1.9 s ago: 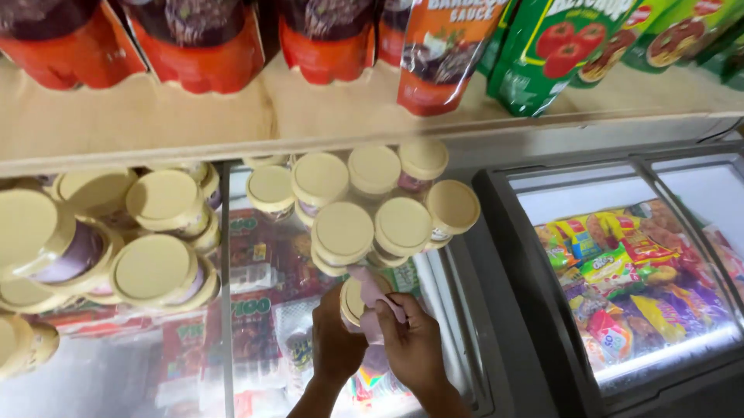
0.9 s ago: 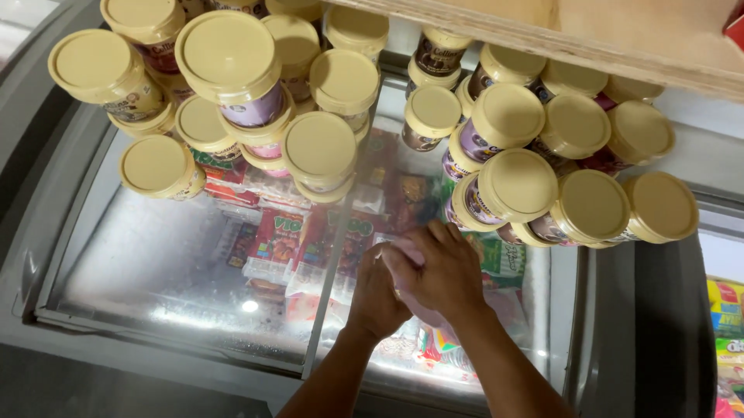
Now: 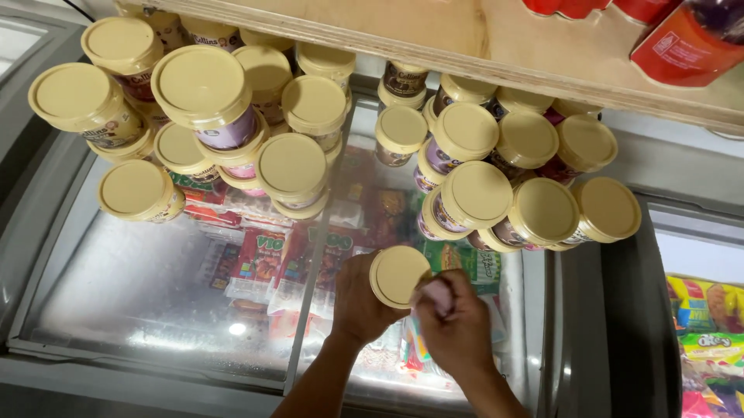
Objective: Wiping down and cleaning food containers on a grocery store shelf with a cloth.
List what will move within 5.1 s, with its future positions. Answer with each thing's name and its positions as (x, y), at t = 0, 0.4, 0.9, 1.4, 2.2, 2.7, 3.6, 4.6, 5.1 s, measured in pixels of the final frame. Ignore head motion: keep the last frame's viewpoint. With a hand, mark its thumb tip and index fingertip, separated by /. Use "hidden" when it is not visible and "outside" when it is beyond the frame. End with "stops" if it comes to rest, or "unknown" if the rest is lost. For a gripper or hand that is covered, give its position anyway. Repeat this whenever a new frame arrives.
pink cloth: (436, 296) (449, 269) (433, 266) (432, 282) (436, 288) (386, 280) hidden hidden hidden
white Collins glaze tub: (400, 279) (391, 275) (394, 275) (395, 266) (392, 271) (365, 226) hidden hidden hidden
left hand: (404, 289)/(387, 255) (398, 282)/(386, 250) (414, 297)/(392, 246) (421, 293)/(405, 251) (405, 287)/(388, 240) (366, 213)/(369, 208) unknown
right hand: (422, 299)/(426, 287) (393, 280)/(399, 255) (401, 291)/(409, 268) (443, 296)/(436, 258) (456, 245)/(423, 266) (425, 281)/(409, 255) unknown

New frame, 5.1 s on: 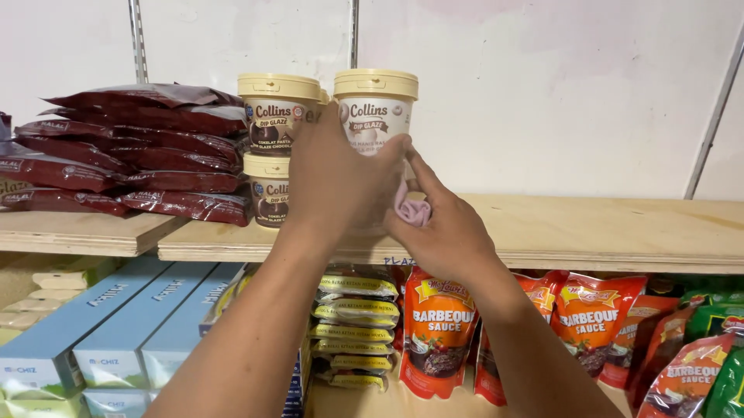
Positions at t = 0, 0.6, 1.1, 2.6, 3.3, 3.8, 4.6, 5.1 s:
pink cloth: (410, 206) (403, 214) (404, 215) outside outside outside outside outside
left hand: (404, 144)/(344, 116) (400, 154)/(348, 134) (402, 160)/(357, 148) outside outside outside outside outside
right hand: (387, 218)/(414, 147) (379, 223)/(411, 154) (381, 228)/(412, 156) outside outside outside outside outside

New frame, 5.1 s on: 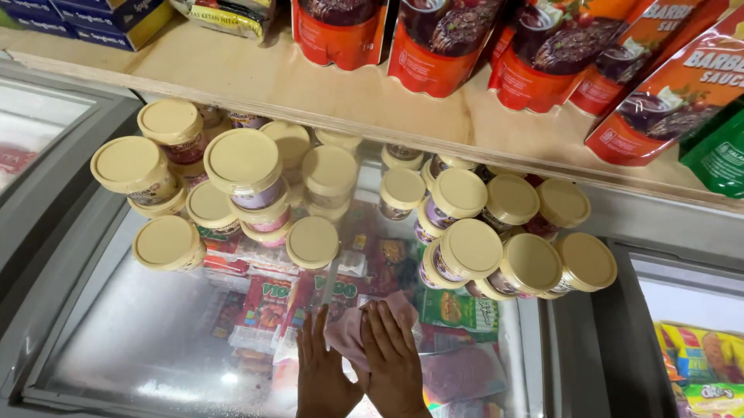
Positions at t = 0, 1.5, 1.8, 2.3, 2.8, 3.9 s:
pink cloth: (366, 325) (388, 328) (386, 287) (379, 354) (431, 330) (383, 339)
left hand: (361, 356)/(339, 312) (317, 334)/(309, 302) (384, 328)/(397, 322) (363, 348)/(371, 356) (356, 366)/(352, 315) (385, 353)/(379, 322)
right hand: (354, 351)/(369, 312) (408, 308)/(406, 312) (400, 345)/(407, 297) (445, 338)/(437, 323) (425, 344)/(434, 313) (383, 343)/(382, 329)

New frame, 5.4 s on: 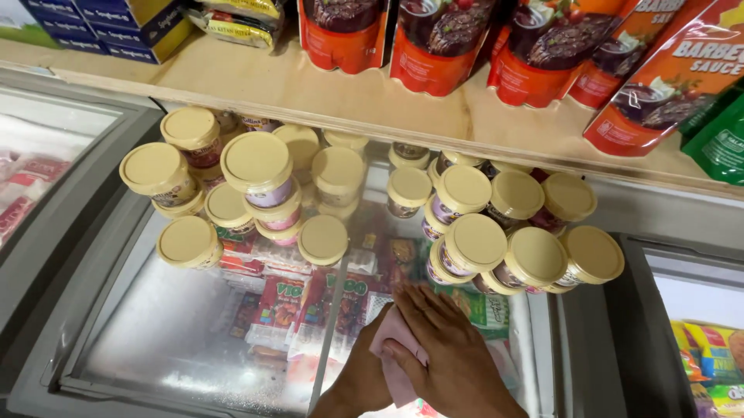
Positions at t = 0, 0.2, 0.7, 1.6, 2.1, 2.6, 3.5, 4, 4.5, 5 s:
pink cloth: (395, 352) (406, 347) (457, 288) (407, 272) (441, 261) (498, 251) hidden hidden outside outside
purple Collins glaze tub: hidden (401, 312) (411, 321) (396, 313) (418, 312) (375, 229) hidden hidden outside outside
left hand: (416, 352)/(414, 310) (428, 350)/(415, 307) (425, 356)/(415, 289) (377, 279)/(414, 275) (388, 278)/(420, 277) (332, 219)/(390, 208) unknown
right hand: (387, 344)/(399, 286) (394, 335)/(413, 288) (454, 290)/(438, 250) (409, 291)/(405, 251) (486, 266)/(456, 252) (475, 257)/(474, 230) unknown

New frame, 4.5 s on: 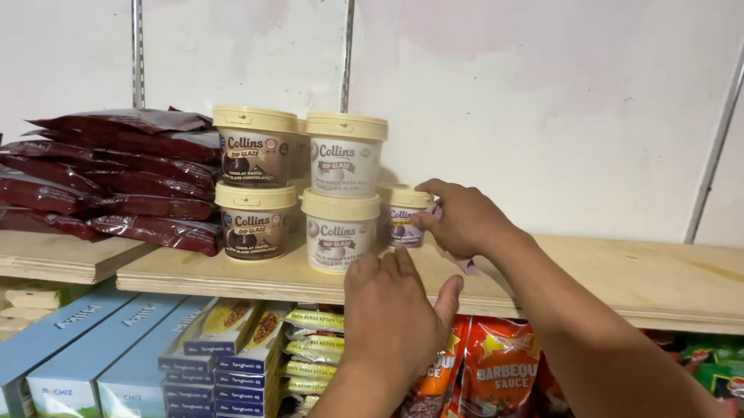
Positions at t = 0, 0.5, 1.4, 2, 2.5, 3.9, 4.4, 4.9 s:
pink cloth: (458, 253) (456, 233) (446, 232) (476, 217) outside outside outside outside
purple Collins glaze tub: (406, 216) (397, 206) (397, 201) (402, 202) (402, 202) hidden hidden hidden
left hand: (460, 280)/(403, 269) (455, 281)/(404, 273) (457, 286)/(405, 276) (460, 273)/(414, 277) outside/(566, 404) unknown
right hand: (420, 219)/(425, 192) (405, 211)/(411, 190) (410, 204)/(408, 180) (457, 199)/(468, 216) outside/(556, 414) outside outside outside

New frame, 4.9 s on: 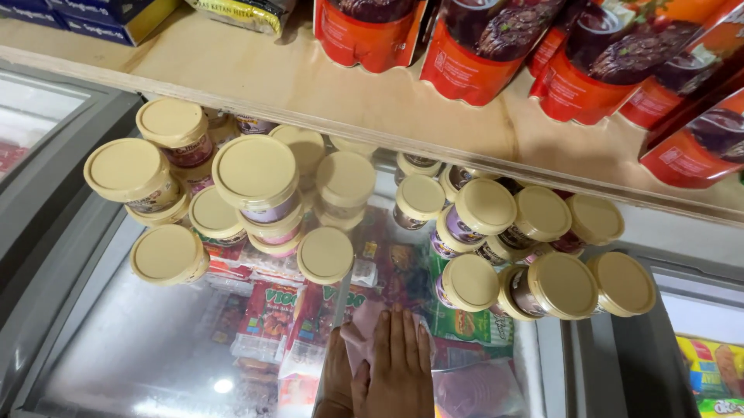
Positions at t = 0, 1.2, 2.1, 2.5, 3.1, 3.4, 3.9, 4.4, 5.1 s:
pink cloth: (366, 331) (395, 295) (364, 339) (365, 305) (436, 304) (419, 357) (463, 282) (464, 285) (725, 187)
purple Collins glaze tub: hidden (376, 343) (379, 323) (367, 339) (393, 313) (391, 325) (418, 303) (408, 289) (442, 213)
left hand: (382, 416)/(371, 378) (394, 351)/(373, 313) (386, 346)/(366, 316) (382, 343)/(362, 311) (413, 346)/(403, 302) (401, 350)/(393, 316) (448, 334)/(413, 280) (439, 320)/(384, 262) (478, 288)/(472, 162)
right hand: (366, 364)/(389, 313) (396, 303)/(401, 298) (379, 373)/(376, 346) (375, 333)/(381, 296) outside/(423, 388) (453, 298)/(436, 275) (470, 309)/(444, 287) (453, 309)/(496, 270) (735, 247)/(687, 133)

